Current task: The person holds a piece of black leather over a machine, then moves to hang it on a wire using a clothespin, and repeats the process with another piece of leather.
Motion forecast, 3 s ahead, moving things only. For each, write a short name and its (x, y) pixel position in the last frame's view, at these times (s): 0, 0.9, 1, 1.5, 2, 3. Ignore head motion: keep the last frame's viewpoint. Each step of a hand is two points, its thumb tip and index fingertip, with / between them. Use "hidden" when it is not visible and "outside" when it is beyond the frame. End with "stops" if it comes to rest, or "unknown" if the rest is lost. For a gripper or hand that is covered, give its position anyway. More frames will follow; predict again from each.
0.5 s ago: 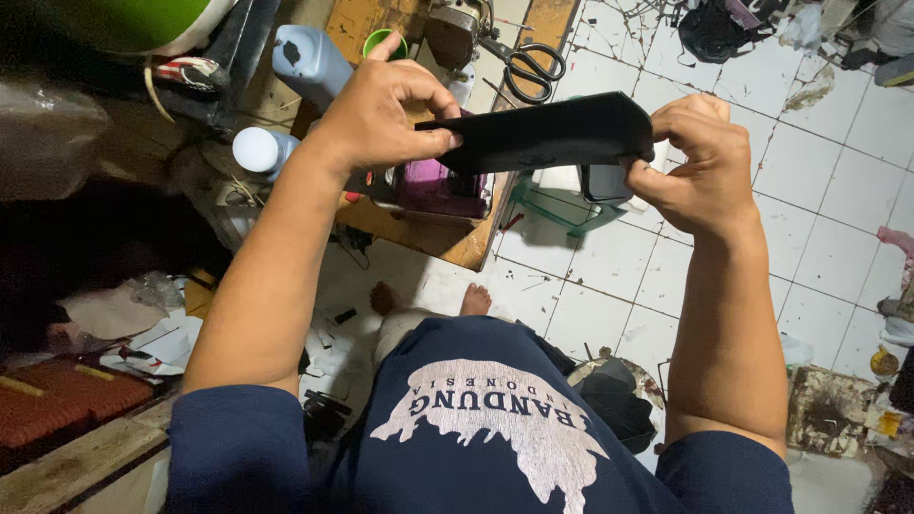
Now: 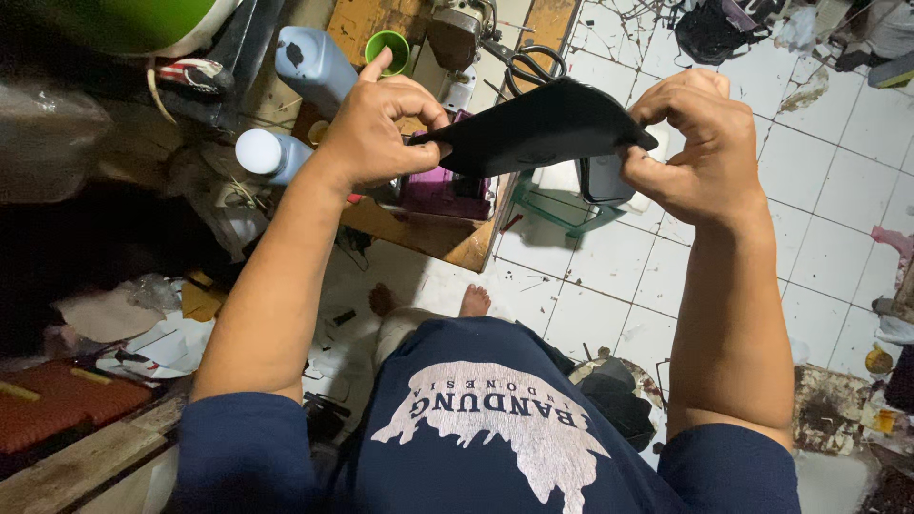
black leather piece: (536, 128) (499, 124) (499, 123) (506, 125) (494, 121) (538, 100)
left hand: (439, 151)/(437, 146) (436, 169)/(427, 158) (439, 169)/(427, 161) (459, 174)/(448, 166) (463, 176)/(440, 166) (476, 163)/(468, 150)
right hand: (636, 155)/(640, 140) (525, 167)/(534, 149) (526, 169)/(535, 154) (549, 165)/(561, 161) (553, 159)/(558, 156) (569, 155)/(589, 144)

